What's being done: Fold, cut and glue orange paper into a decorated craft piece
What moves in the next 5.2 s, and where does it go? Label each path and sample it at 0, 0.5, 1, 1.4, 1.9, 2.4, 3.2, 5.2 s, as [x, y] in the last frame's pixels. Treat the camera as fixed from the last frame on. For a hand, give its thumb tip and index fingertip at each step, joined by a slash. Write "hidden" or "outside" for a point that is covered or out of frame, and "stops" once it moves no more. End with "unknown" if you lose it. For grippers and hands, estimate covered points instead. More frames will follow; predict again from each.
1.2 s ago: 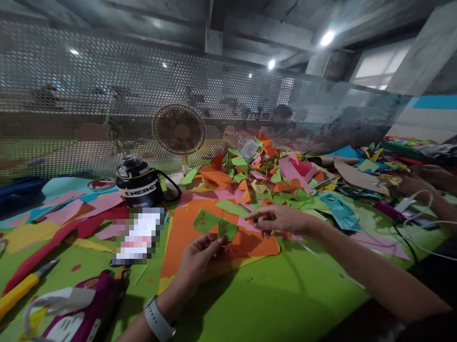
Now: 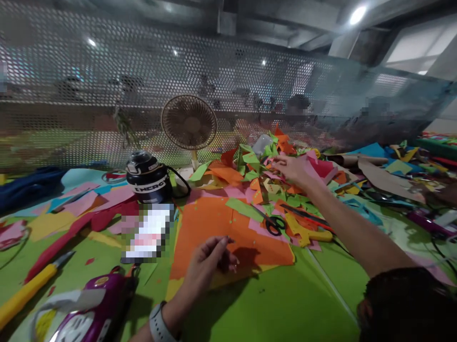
orange paper sheet: [230, 239] [230, 239] [230, 239] [230, 239] [230, 239] [230, 239] [230, 239] [252, 217]
left hand: [233, 237]/[233, 244] [222, 232]/[223, 257] [192, 216]/[196, 231] [231, 241]/[234, 249] [257, 308]/[245, 257] [253, 309]/[242, 260] [242, 281]/[235, 246] unknown
right hand: [269, 165]/[272, 166] [261, 220]/[272, 231] [250, 262]/[245, 250] [257, 257]/[249, 250] [282, 276]/[273, 242] [274, 265]/[264, 248] [264, 259]/[256, 254] [320, 203]/[313, 203]

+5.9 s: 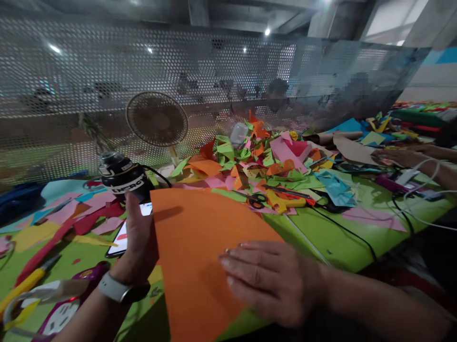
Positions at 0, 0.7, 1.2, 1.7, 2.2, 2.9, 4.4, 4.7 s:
orange paper sheet: [211, 252] [223, 248] [222, 243] [225, 248] [227, 253] [219, 229] [218, 213] [219, 214]
left hand: [148, 191]/[188, 197] [189, 217]/[187, 209] [195, 226]/[193, 229] [184, 224]/[183, 215] [196, 232]/[200, 216] [194, 225]/[187, 209] [201, 229]/[200, 223] [202, 229]/[201, 222]
right hand: [242, 294]/[231, 286] [239, 215]/[237, 209] [245, 215]/[241, 213] [250, 214]/[254, 215] [250, 214]/[245, 211] [244, 204]/[245, 209] stops

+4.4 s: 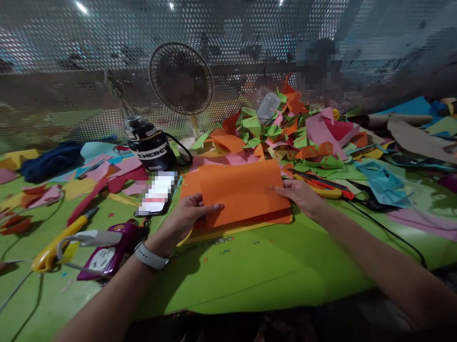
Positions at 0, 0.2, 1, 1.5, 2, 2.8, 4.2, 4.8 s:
orange paper sheet: [241, 193] [242, 193] [241, 209] [239, 218] [238, 220] stops
left hand: [223, 206]/[221, 200] [224, 207]/[222, 199] [223, 222]/[218, 207] unknown
right hand: [271, 188]/[271, 189] [271, 189]/[271, 190] [269, 212]/[278, 212] [271, 219]/[275, 187] [272, 221]/[273, 189] [254, 211]/[247, 208] [246, 214]/[243, 195] [259, 212]/[257, 192]

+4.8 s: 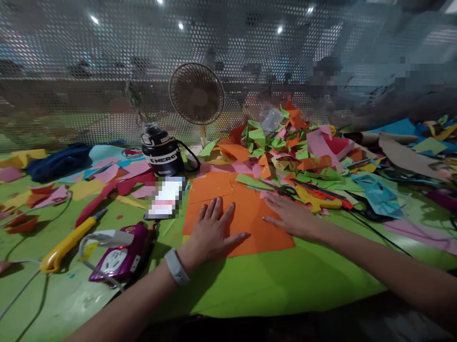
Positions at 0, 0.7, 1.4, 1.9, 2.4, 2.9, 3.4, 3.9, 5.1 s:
left hand: [247, 237]/[233, 205] [246, 236]/[229, 204] [246, 236]/[230, 203] [225, 200]/[216, 202] [252, 201]/[237, 210] [234, 205]/[213, 214] [226, 204]/[208, 214] [227, 205]/[208, 214] [221, 203]/[205, 214]
right hand: [264, 219]/[261, 199] [253, 202]/[265, 204] [249, 202]/[261, 205] [250, 202]/[262, 205] [250, 202]/[263, 204] [252, 200]/[263, 205] [265, 199]/[268, 201] [251, 202]/[262, 205] [263, 205]/[266, 200]

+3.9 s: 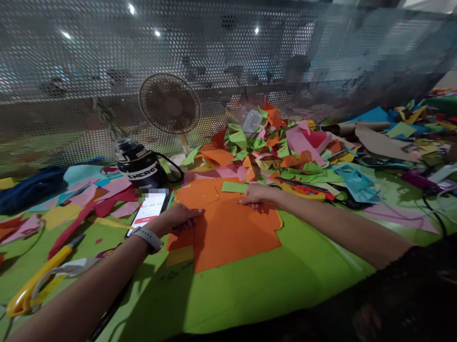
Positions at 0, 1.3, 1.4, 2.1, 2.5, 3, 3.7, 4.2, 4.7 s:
orange paper sheet: [234, 235] [234, 235] [235, 233] [237, 216] [220, 224] [211, 240] [208, 237] [205, 235] [209, 231]
red and black utility knife: [311, 188] [311, 188] [311, 188] [311, 188] [311, 188] [311, 188] [307, 179] [281, 212] [269, 219]
left hand: [212, 213]/[193, 225] [205, 211]/[188, 225] [202, 200]/[190, 215] unknown
right hand: [237, 206]/[248, 208] [249, 208]/[252, 202] [250, 201]/[256, 200] [241, 239]/[236, 226] [264, 248]/[255, 243] [304, 190]/[302, 188] [319, 186]/[313, 179] [287, 219]/[276, 209] [274, 223]/[262, 215]

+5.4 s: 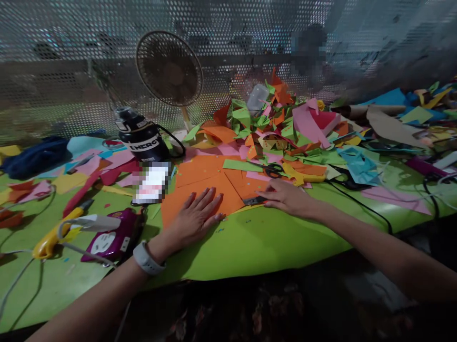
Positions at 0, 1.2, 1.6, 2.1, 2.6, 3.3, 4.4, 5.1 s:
red and black utility knife: [258, 199] [250, 202] [261, 199] [261, 201] [256, 204] [254, 203] [242, 213] [232, 220]
left hand: [218, 216]/[222, 195] [225, 214]/[228, 193] [225, 209]/[225, 189] [222, 212]/[218, 192] unknown
right hand: [263, 203]/[253, 195] [258, 204]/[246, 197] [269, 202]/[258, 196] [266, 205]/[261, 201] [260, 209]/[255, 204] [261, 208]/[254, 202] [247, 218]/[238, 211] [241, 222]/[232, 215]

